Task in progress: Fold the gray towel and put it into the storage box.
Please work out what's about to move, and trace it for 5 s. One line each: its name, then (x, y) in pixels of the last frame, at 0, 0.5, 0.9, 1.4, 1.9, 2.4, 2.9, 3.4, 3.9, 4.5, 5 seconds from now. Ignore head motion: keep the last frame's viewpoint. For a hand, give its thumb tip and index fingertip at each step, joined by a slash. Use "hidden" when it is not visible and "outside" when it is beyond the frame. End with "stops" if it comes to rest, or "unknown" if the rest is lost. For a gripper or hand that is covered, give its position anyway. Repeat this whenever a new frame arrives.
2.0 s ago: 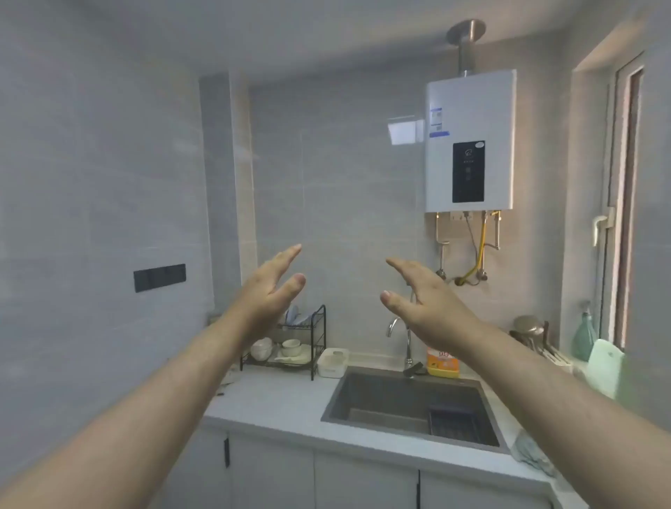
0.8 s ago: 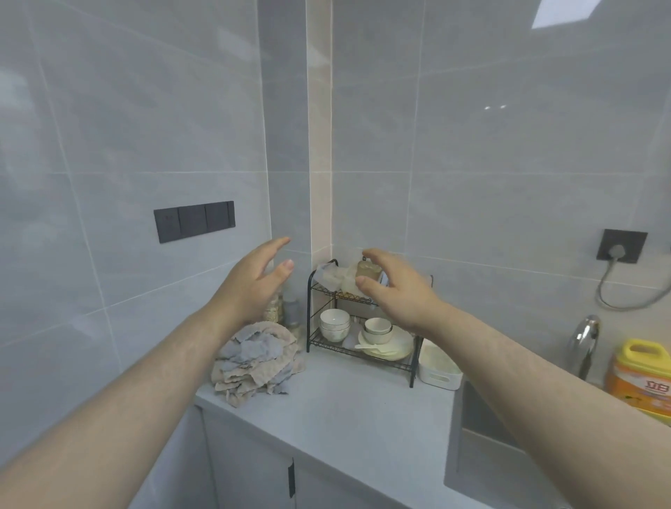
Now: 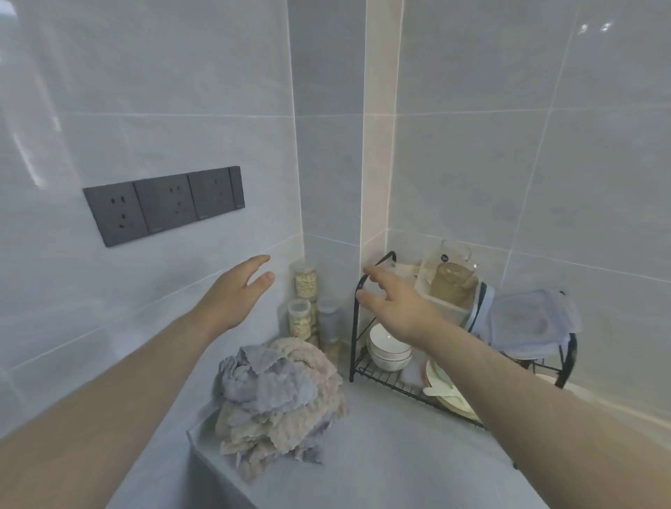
gray towel: (267, 380) (267, 380) (277, 392) (274, 390) (250, 405) (300, 446) (421, 452) outside outside (402, 507) (408, 496)
left hand: (271, 271)/(270, 254) (284, 333)/(290, 325) (283, 367)/(290, 355) (278, 346)/(279, 352) (277, 341)/(281, 347) (315, 350)/(337, 354) (393, 368)/(401, 377) outside outside/(374, 458) (384, 430)/(378, 428) (382, 413)/(383, 411)
right hand: (359, 288)/(363, 263) (346, 364)/(359, 352) (347, 410)/(354, 399) (346, 419)/(353, 413) (289, 390)/(308, 366) (407, 425)/(396, 433) (529, 442)/(526, 438) outside outside (464, 486)/(472, 483) (491, 472)/(486, 468)

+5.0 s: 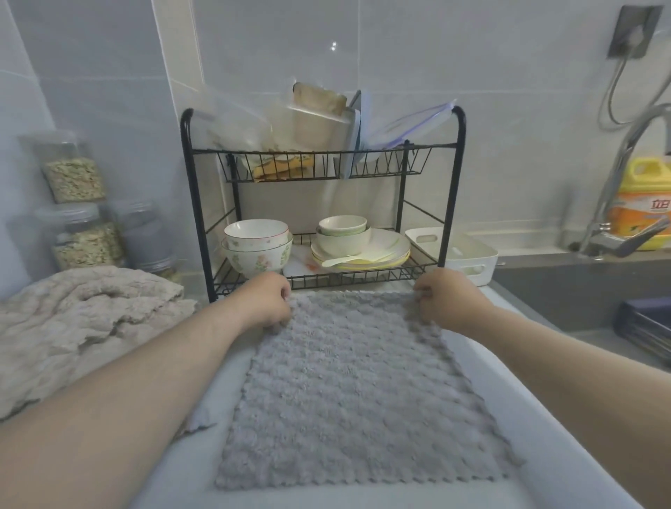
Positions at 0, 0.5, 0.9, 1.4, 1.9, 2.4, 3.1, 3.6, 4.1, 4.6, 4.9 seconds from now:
gray towel: (359, 383) (363, 416) (368, 434) (369, 438) (357, 404) (378, 394) (342, 362) (357, 437) (356, 414) (366, 417) (369, 429)
left hand: (280, 317)/(281, 308) (253, 395)/(253, 391) (224, 476)/(236, 471) (259, 426)/(252, 414) (346, 438)/(312, 351) (356, 400)/(310, 345) (360, 278)/(350, 288) (323, 364)/(330, 358) (320, 332)/(328, 321) (299, 370)/(318, 366) (340, 445)/(315, 447)
right hand: (429, 296)/(421, 300) (487, 385)/(459, 372) (508, 464)/(486, 454) (487, 431)/(486, 420) (397, 397)/(407, 349) (459, 363)/(444, 331) (412, 340)/(409, 318) (411, 360)/(417, 353) (386, 315)/(387, 322) (437, 346)/(420, 347) (419, 456)/(406, 432)

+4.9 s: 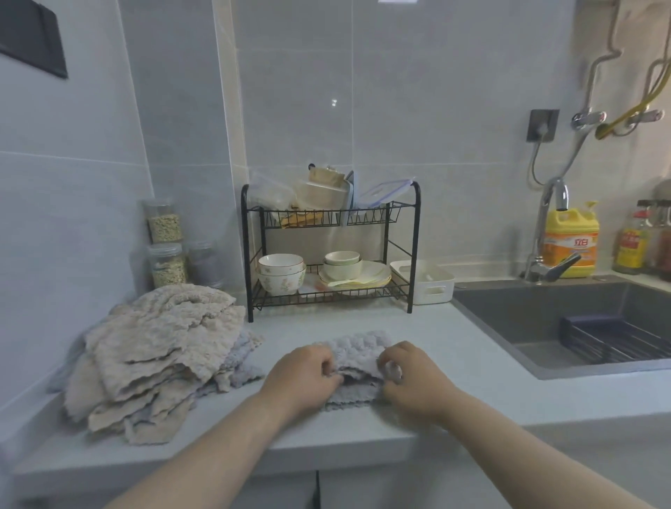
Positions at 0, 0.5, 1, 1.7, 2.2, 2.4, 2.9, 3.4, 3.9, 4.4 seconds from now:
gray towel: (356, 367) (355, 370) (360, 370) (370, 359) (371, 352) (372, 355) (368, 359) (376, 351) (371, 351) (385, 308)
left hand: (340, 374)/(327, 376) (337, 366)/(326, 373) (342, 389)/(336, 397) (348, 367)/(351, 352) (348, 360)/(352, 339) (340, 365)/(352, 342) (359, 377)/(340, 325) (356, 376)/(354, 350) (348, 371)/(345, 345) (359, 318)/(366, 301)
right hand: (384, 381)/(378, 371) (389, 361)/(379, 355) (397, 393)/(395, 401) (387, 359)/(386, 345) (395, 358)/(386, 338) (399, 358)/(384, 342) (390, 373)/(391, 330) (402, 364)/(400, 340) (393, 359)/(394, 345) (407, 319)/(408, 331)

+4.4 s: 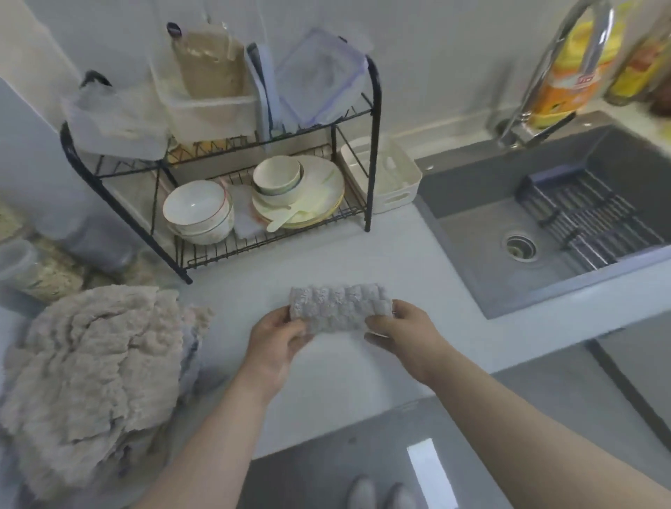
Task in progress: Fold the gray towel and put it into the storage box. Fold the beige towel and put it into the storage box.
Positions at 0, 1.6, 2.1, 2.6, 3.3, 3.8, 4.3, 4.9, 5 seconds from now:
gray towel: (341, 307) outside outside outside outside outside outside stops
left hand: (312, 325)/(318, 318) outside outside outside outside outside outside unknown
right hand: (366, 324)/(368, 320) outside outside outside outside outside outside unknown

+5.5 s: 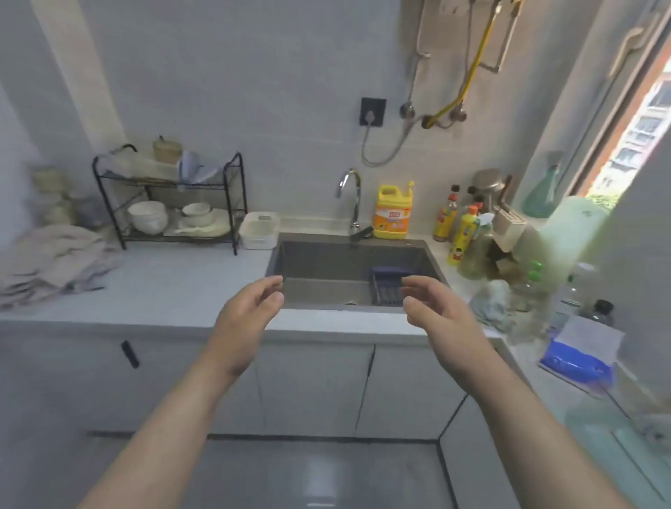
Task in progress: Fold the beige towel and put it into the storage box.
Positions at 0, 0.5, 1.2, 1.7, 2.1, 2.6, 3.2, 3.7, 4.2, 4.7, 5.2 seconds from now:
beige towel: (52, 257) (52, 257) (52, 257) (52, 257) (47, 256) (36, 262) (23, 230) (118, 257) (134, 257) (141, 294) (171, 293)
left hand: (282, 293)/(286, 275) outside outside/(2, 232) (3, 226)/(6, 225) (45, 257)/(46, 255) (14, 229)/(16, 233) outside (53, 205)/(68, 205) (91, 257)/(91, 260) (114, 303)/(126, 278) (139, 256)/(136, 261)
right hand: (404, 298)/(399, 276) (101, 273)/(96, 265) (110, 219)/(106, 216) (80, 218)/(80, 218) (72, 240)/(59, 238) (57, 246)/(55, 246) (74, 203)/(65, 199) (152, 214)/(146, 218) (161, 257)/(155, 257) (146, 294)/(160, 279) (194, 260)/(202, 257)

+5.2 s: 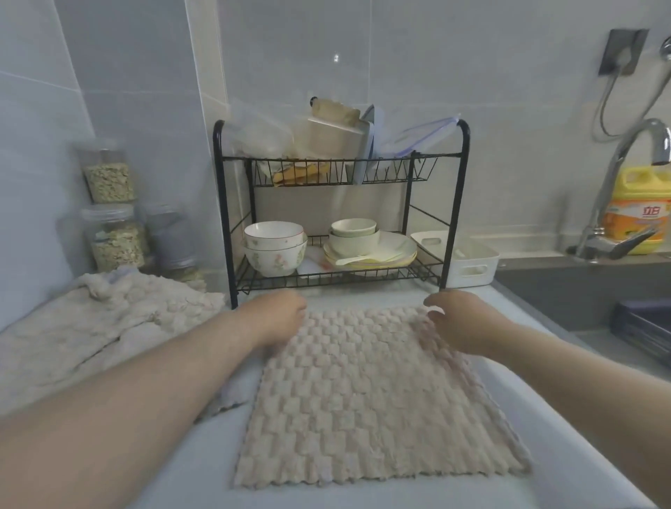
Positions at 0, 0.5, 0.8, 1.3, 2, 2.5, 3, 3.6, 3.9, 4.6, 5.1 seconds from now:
beige towel: (372, 390) (372, 377) (383, 404) (386, 432) (373, 407) (405, 401) (419, 401) (354, 418) (352, 426) (366, 412) (383, 391)
left hand: (299, 312)/(293, 323) (285, 302)/(297, 301) (267, 366)/(270, 367) (246, 462)/(251, 466) (341, 428)/(319, 355) (396, 418)/(372, 343) (324, 380)/(315, 344) (314, 400)/(318, 395) (308, 401)/(315, 398) (309, 392)/(326, 363) (362, 355)/(365, 347)
right hand: (430, 307)/(426, 301) (437, 296)/(434, 298) (489, 353)/(479, 351) (532, 469)/(522, 470) (430, 389)/(441, 362) (483, 379)/(484, 359) (476, 300)/(469, 276) (342, 372)/(345, 385) (330, 375)/(343, 398) (411, 404)/(430, 418) (414, 389)/(425, 395)

